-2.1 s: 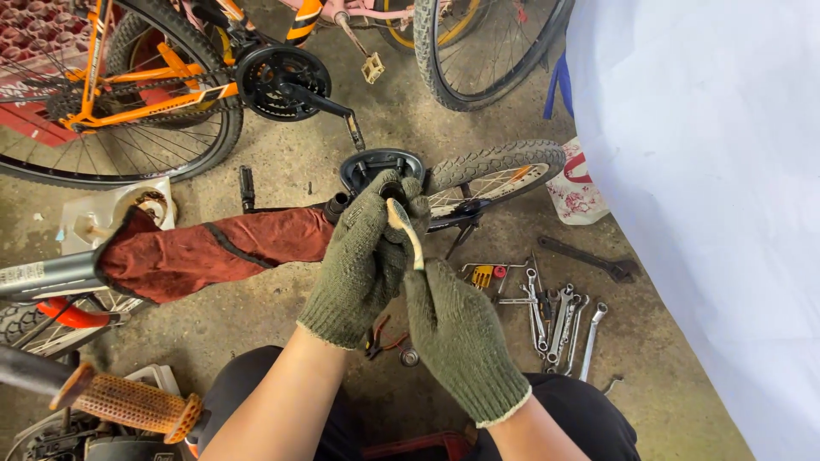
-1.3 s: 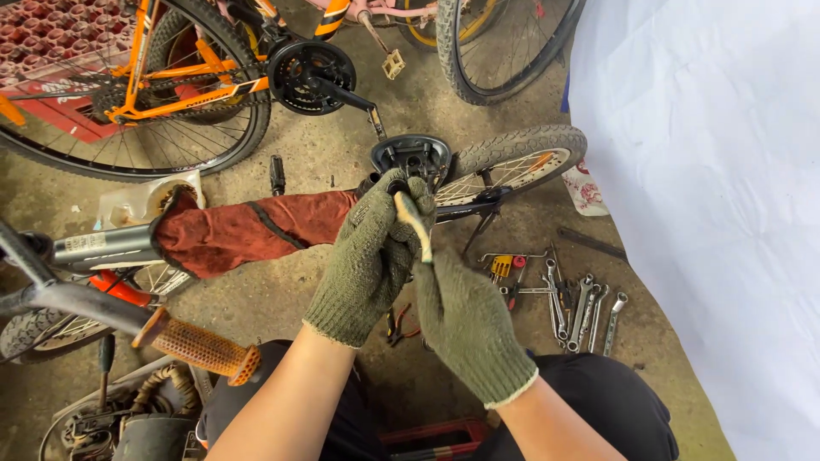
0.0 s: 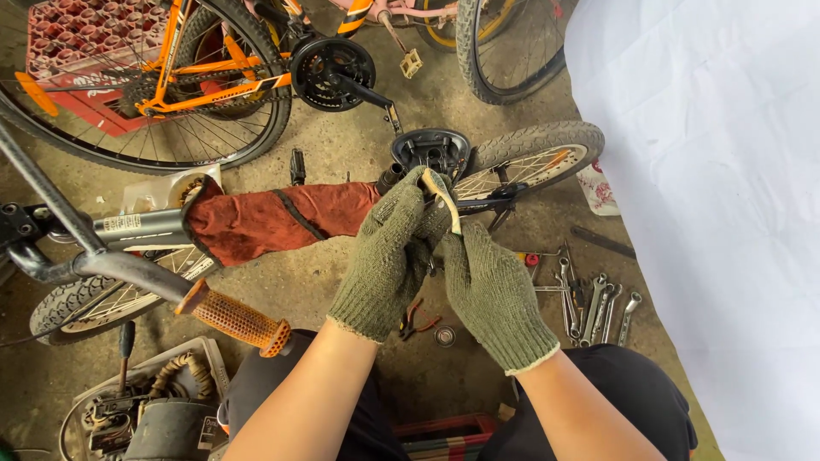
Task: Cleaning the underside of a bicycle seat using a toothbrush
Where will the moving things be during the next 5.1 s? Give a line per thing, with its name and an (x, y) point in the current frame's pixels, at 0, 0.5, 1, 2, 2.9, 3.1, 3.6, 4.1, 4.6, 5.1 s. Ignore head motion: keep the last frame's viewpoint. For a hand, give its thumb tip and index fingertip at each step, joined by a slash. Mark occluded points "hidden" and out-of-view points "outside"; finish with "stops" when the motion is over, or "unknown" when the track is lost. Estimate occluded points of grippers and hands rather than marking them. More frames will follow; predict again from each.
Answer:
white and green toothbrush: (451, 206) (442, 218) (430, 224) (438, 219) (431, 222) (450, 209) (436, 227) (446, 213) (433, 228) (448, 214)
left hand: (384, 201)/(413, 173) (409, 200)/(427, 172) (379, 184)/(408, 163) (389, 193)/(401, 165) (396, 194)/(407, 170) (412, 198)/(419, 174) (401, 188)/(412, 166) (413, 201)/(418, 178) (394, 198)/(424, 172) (404, 201)/(423, 177)
right hand: (440, 242)/(454, 235) (435, 252)/(438, 252) (422, 269)/(429, 266) (432, 250)/(431, 251) (426, 269)/(430, 257) (459, 246)/(456, 233) (432, 272)/(435, 263) (441, 255)/(450, 243) (428, 269)/(439, 250) (434, 250)/(454, 229)

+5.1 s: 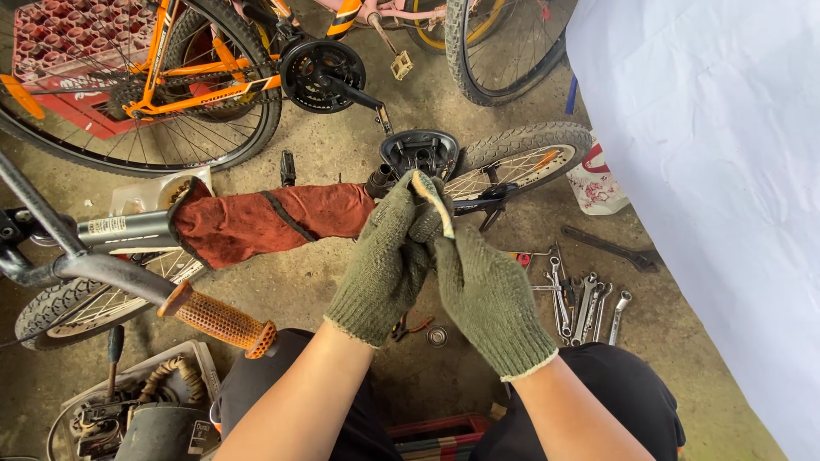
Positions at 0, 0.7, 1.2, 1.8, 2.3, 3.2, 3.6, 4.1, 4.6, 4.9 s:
white and green toothbrush: (443, 211) (462, 211) (468, 206) (442, 205) (484, 243) (440, 234) (465, 245) (452, 263) (453, 268) (449, 283)
small round black metal part: (413, 187) (412, 184) (409, 178) (404, 179) (414, 179) (405, 207) (408, 226) (422, 242) (419, 244) (413, 258)
left hand: (399, 198)/(417, 175) (387, 191)/(401, 161) (387, 187)/(404, 161) (396, 184)/(419, 169) (397, 187)/(415, 163) (388, 211)/(413, 190) (398, 237)/(414, 216) (412, 256)/(423, 226) (413, 262)/(418, 227) (395, 271)/(404, 235)
right hand: (430, 248)/(450, 226) (466, 270)/(456, 244) (463, 252)/(462, 244) (440, 256)/(449, 244) (481, 292)/(475, 275) (453, 259)/(464, 243) (474, 286)/(480, 259) (467, 301)/(470, 274) (470, 301)/(474, 274) (464, 322)/(458, 300)

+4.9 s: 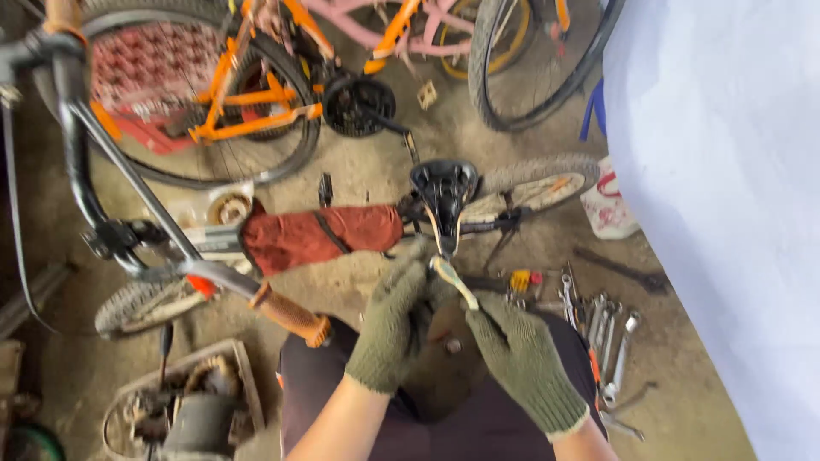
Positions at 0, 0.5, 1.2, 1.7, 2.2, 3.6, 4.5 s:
white and green toothbrush: (461, 288) (458, 302) (455, 295) (452, 294) (441, 298) (448, 293) (450, 298)
small round black metal part: (432, 265) (424, 282) (424, 276) (419, 268) (417, 264) (419, 277) (420, 281)
left hand: (417, 276)/(425, 246) (419, 302)/(433, 260) (418, 290)/(435, 264) (412, 287)/(421, 252) (410, 285)/(416, 254) (415, 298)/(419, 260) (417, 303)/(423, 264)
right hand: (473, 322)/(469, 303) (467, 343)/(460, 326) (465, 338)/(457, 319) (459, 331)/(451, 315) (441, 342)/(433, 328) (440, 338)/(436, 337) (439, 340)/(435, 320)

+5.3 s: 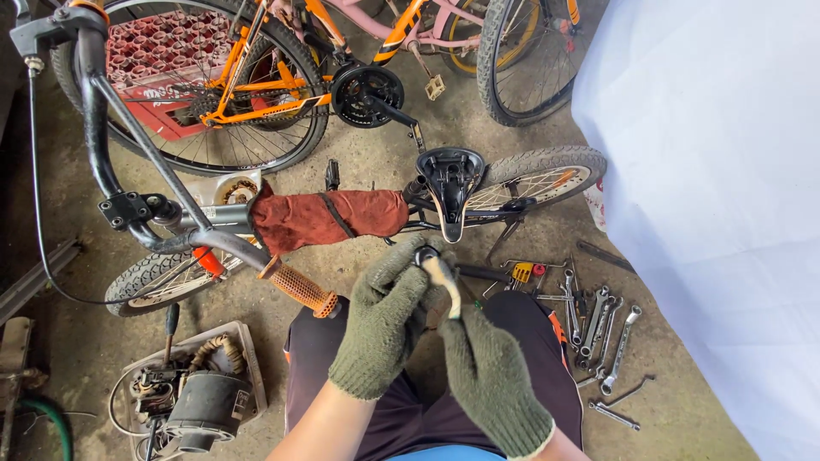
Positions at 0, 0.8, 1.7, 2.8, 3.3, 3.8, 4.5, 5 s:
white and green toothbrush: (452, 291) (459, 273) (454, 270) (441, 285) (455, 261) (441, 285) (449, 271) (441, 290)
right hand: (446, 332)/(447, 323) (445, 316)/(447, 315) (438, 311)/(438, 308) (428, 332)/(424, 326) (438, 308)/(437, 294) (426, 329)/(426, 329) (438, 315)/(435, 294) (428, 337)/(431, 336)

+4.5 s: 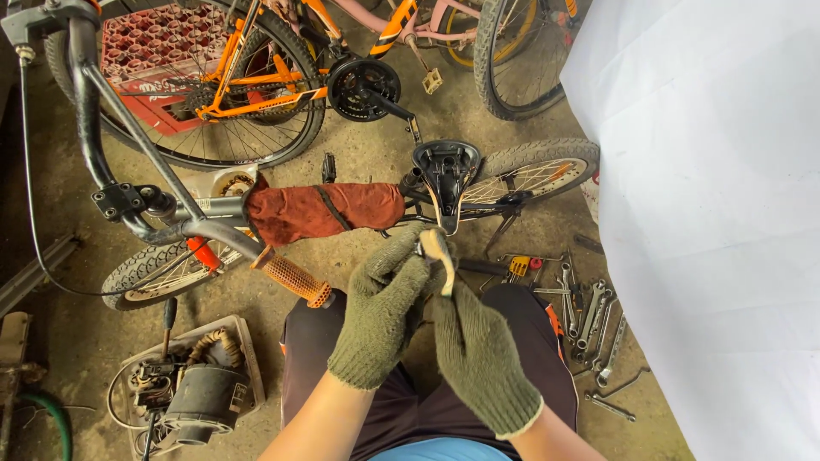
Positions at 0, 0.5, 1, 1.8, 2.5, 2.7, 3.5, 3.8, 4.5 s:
white and green toothbrush: (450, 266) (442, 285) (459, 258) (451, 271) (445, 269) (441, 273) (454, 255) stops
left hand: (420, 270)/(430, 235) (417, 268)/(432, 229) (425, 264)/(434, 230) (424, 260)/(428, 224) (417, 263)/(424, 232) (409, 257)/(413, 224) (428, 265)/(431, 226) stops
right hand: (439, 309)/(436, 289) (429, 331)/(431, 330) (444, 310)/(444, 293) (436, 318)/(432, 312) (432, 315)/(433, 318) (429, 319)/(426, 324) (440, 300)/(436, 302) stops

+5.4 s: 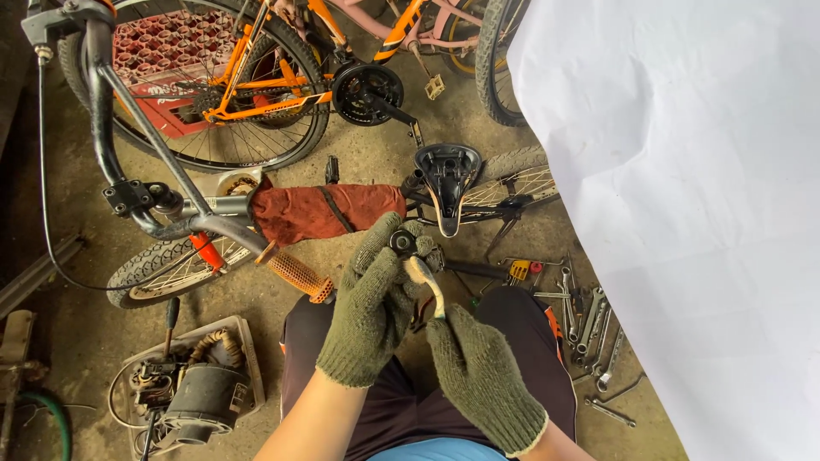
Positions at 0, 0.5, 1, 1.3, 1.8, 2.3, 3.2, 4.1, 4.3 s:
white and green toothbrush: (434, 288) (475, 253) (466, 229) (443, 243) (431, 276) (432, 280) (437, 280) (447, 269) (435, 277)
small round black metal part: (402, 242) (423, 254) (434, 257) (435, 267) (404, 241) (413, 245) stops
left hand: (389, 260)/(397, 220) (413, 266)/(421, 250) (414, 267)/(439, 254) (421, 274)/(442, 260) (392, 254)/(401, 217) (406, 257)/(411, 221) (412, 262)/(425, 231) stops
right hand: (432, 331)/(431, 329) (436, 279)/(452, 250) (450, 266)/(461, 250) (454, 281)/(454, 260) (433, 316)/(436, 292) (426, 331)/(428, 316) (430, 325)/(435, 309) (441, 312)/(448, 296) (434, 322)/(439, 310)

